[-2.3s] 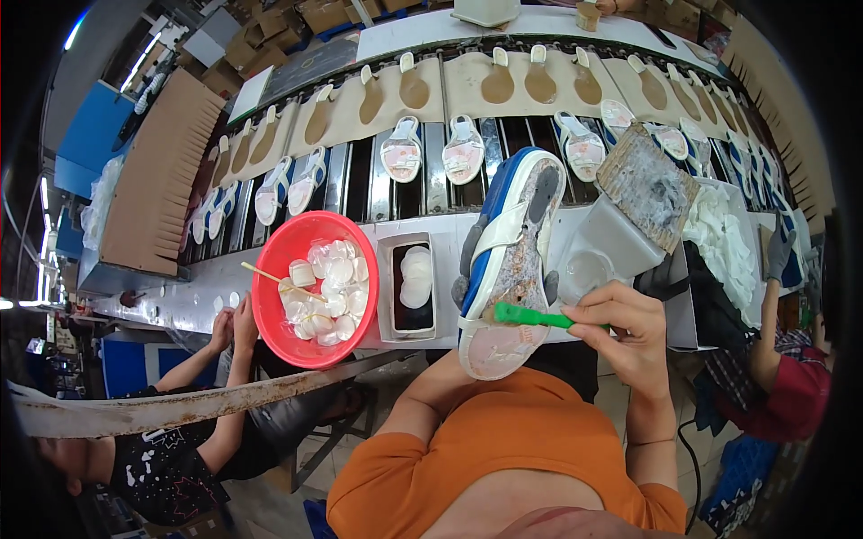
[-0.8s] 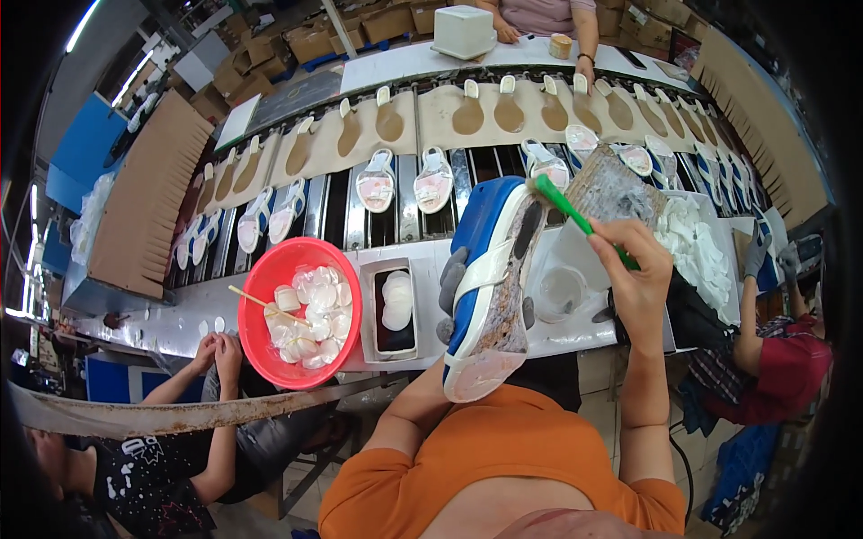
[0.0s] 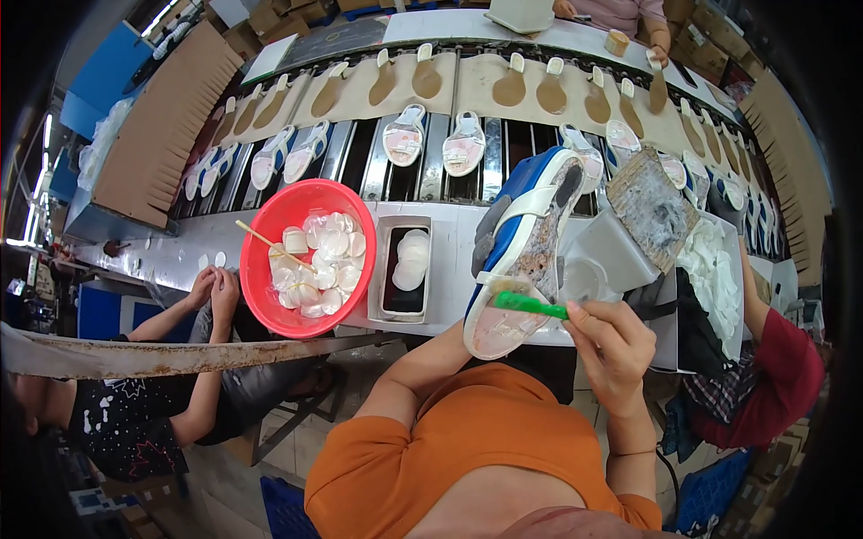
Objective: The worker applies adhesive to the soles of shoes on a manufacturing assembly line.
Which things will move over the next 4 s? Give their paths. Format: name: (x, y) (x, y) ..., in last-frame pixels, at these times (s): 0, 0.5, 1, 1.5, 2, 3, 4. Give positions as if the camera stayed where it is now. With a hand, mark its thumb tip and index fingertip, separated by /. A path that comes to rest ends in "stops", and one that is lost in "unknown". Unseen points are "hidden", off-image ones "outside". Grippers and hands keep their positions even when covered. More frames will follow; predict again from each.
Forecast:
green glue brush: (542, 309) (509, 325) (560, 258) (483, 315) (527, 264) (599, 300) (595, 302)
blue and white wedge sandal: hidden hidden hidden hidden (494, 263) (477, 240) (492, 271)
right hand: (567, 327)/(568, 311) (556, 322)/(555, 307) (563, 298)/(566, 282) (533, 313)/(530, 302) (531, 302)/(531, 293) (608, 314)/(612, 307) (608, 319)/(606, 318)

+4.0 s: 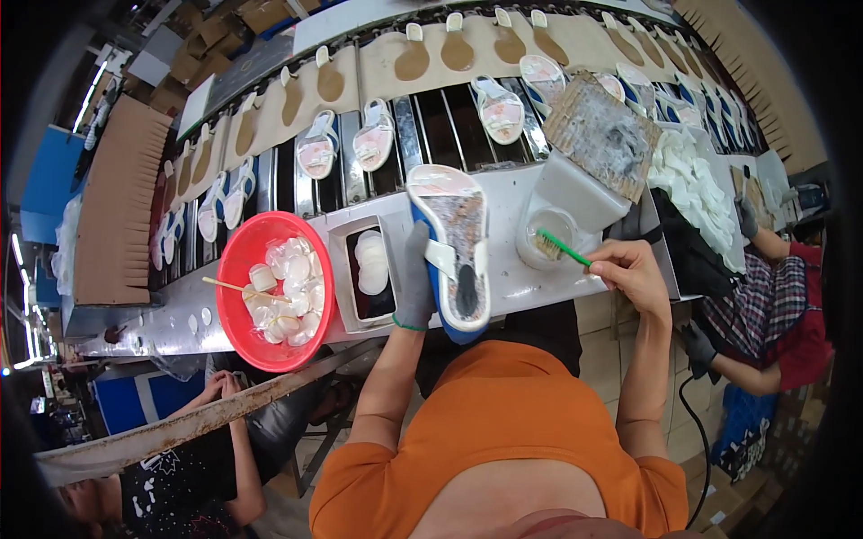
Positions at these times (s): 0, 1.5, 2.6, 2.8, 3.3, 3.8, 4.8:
green glue brush: (569, 252) (555, 200) (544, 272) (540, 280) (526, 268) (529, 336) (528, 245)
blue and white wedge sandal: (452, 251) (508, 239) (479, 211) (479, 208) (471, 204) (467, 201) (444, 196)
left hand: (416, 223)/(448, 211) (480, 229)/(499, 204) (443, 194)/(461, 173) (444, 192)/(464, 178) (430, 179)/(457, 162) (414, 170)/(453, 150) (400, 196)/(417, 166)
right hand: (588, 266)/(586, 266) (577, 208)/(580, 191) (571, 261)/(573, 249) (572, 274)/(574, 261) (560, 282)/(568, 267) (567, 303)/(569, 286) (559, 249)/(562, 236)

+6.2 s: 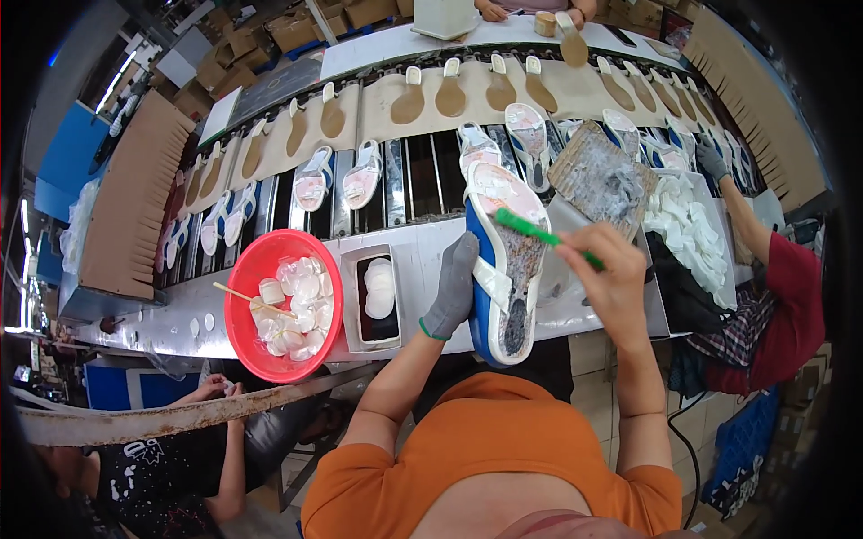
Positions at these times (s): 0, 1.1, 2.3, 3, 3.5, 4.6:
green glue brush: (543, 236) (544, 242) (691, 189) (723, 196) (699, 215) (663, 166)
blue and white wedge sandal: (506, 261) (493, 274) (469, 284) (469, 280) (486, 273) (486, 273)
white fabric strip: hidden hidden hidden hidden (663, 226) (587, 212)
left hand: (463, 234)/(491, 231) (459, 253)/(480, 241) (469, 271)/(455, 252) (462, 254)/(450, 234) (476, 236)/(463, 197) (555, 231)/(556, 254)
right hand: (561, 262)/(567, 254) (564, 250)/(572, 245) (682, 214)/(690, 202) (702, 208)/(694, 211) (660, 227)/(655, 226) (620, 185)/(617, 184)

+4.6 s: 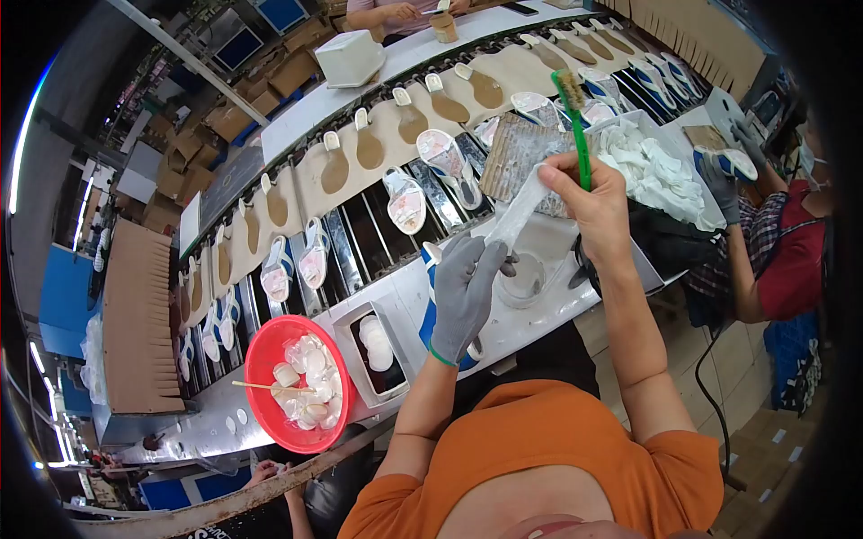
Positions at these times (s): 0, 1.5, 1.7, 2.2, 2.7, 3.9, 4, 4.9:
green glue brush: (577, 131) (505, 276) (490, 258) (473, 248) (501, 289) (500, 229) (532, 247) (496, 277)
blue and white wedge sandal: (445, 307) (463, 301) (473, 293) (472, 295) (456, 300) (407, 293) (397, 306) (450, 332)
white fabric strip: (519, 213) (506, 358) (492, 334) (484, 318) (471, 306) (416, 293) (397, 304) (454, 367)
left hand: (495, 244)/(507, 263) (435, 281)/(447, 271) (440, 281)/(454, 263) (439, 283)/(452, 259) (417, 279)/(435, 260) (372, 278)/(392, 258) (361, 286)/(392, 266) (421, 326)/(439, 298)
right hand: (539, 173)/(539, 171) (504, 335)/(508, 322) (487, 308)/(491, 300) (477, 280)/(479, 263) (523, 299)/(503, 279) (522, 240)/(518, 225) (546, 257)/(546, 244) (523, 287)/(523, 283)

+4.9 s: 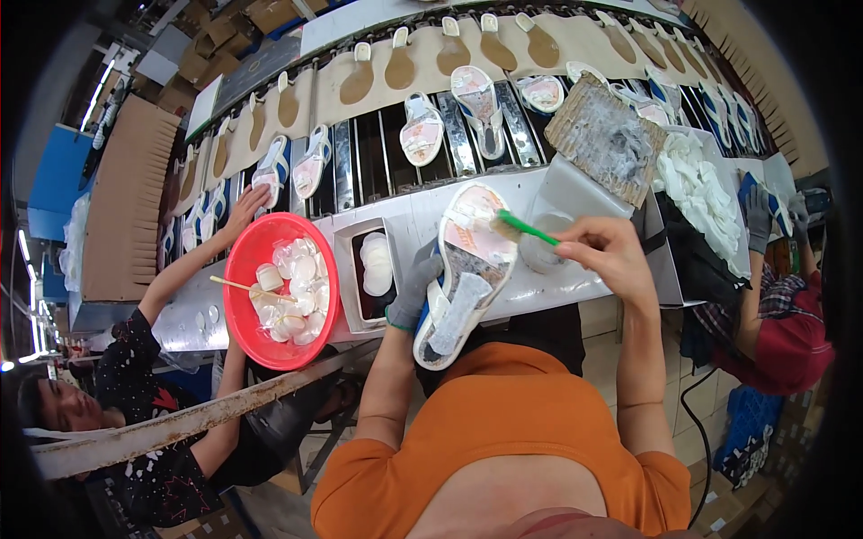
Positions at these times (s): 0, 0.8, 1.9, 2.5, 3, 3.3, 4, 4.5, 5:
green glue brush: (535, 232) (587, 238) (567, 256) (412, 176) (386, 133) (419, 144) (309, 170) (324, 174) (414, 148)
blue and white wedge sandal: (465, 274) (332, 145) (351, 138) (330, 145) stops
left hand: (438, 258)/(461, 234) (340, 130)/(316, 149) (356, 133)/(353, 135) (383, 251)/(383, 232) (394, 260)/(394, 239) (393, 259)/(394, 240) (398, 260)/(397, 241) (393, 260)/(394, 240) (390, 257)/(392, 240)
right hand: (560, 252)/(560, 248) (599, 259)/(597, 255) (586, 271)/(589, 261) (423, 185)/(420, 185) (395, 136)/(389, 140) (433, 147)/(436, 150) (320, 174)/(323, 169) (330, 170)/(329, 180) (432, 155)/(437, 153)

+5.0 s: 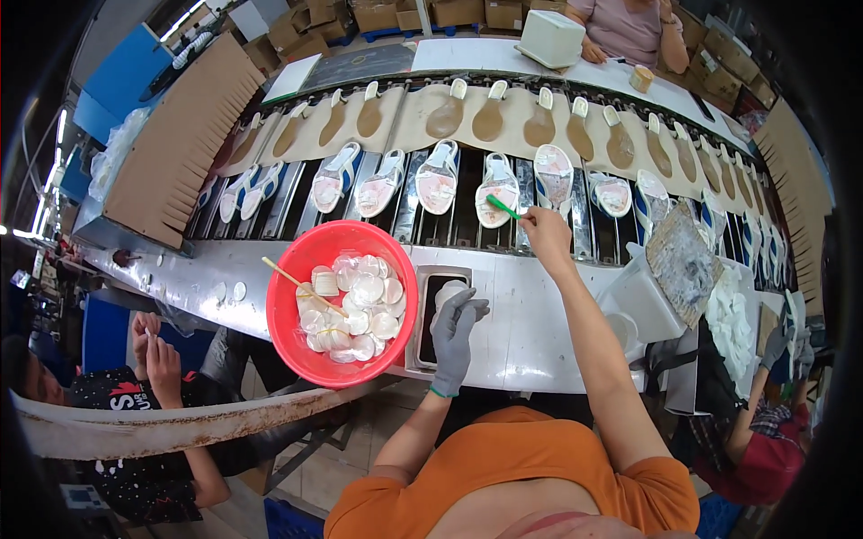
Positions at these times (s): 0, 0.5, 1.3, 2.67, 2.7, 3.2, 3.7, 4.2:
green glue brush: (508, 210) (503, 215) (612, 338) (618, 352) (618, 352) (617, 358) (560, 374) (565, 352)
blue and white wedge sandal: (554, 182) (554, 182) (541, 181) (521, 341) (521, 341) hidden hidden hidden
left hand: (468, 309)/(472, 292) (468, 309)/(470, 291) (559, 201)/(516, 166) (531, 340)/(526, 311) unknown
right hand: (523, 223)/(527, 222) (514, 229)/(517, 225) (619, 367)/(613, 354) (626, 371)/(631, 361) (625, 370)/(630, 362) (623, 375)/(623, 367) (573, 383)/(573, 373) (579, 367)/(578, 363)

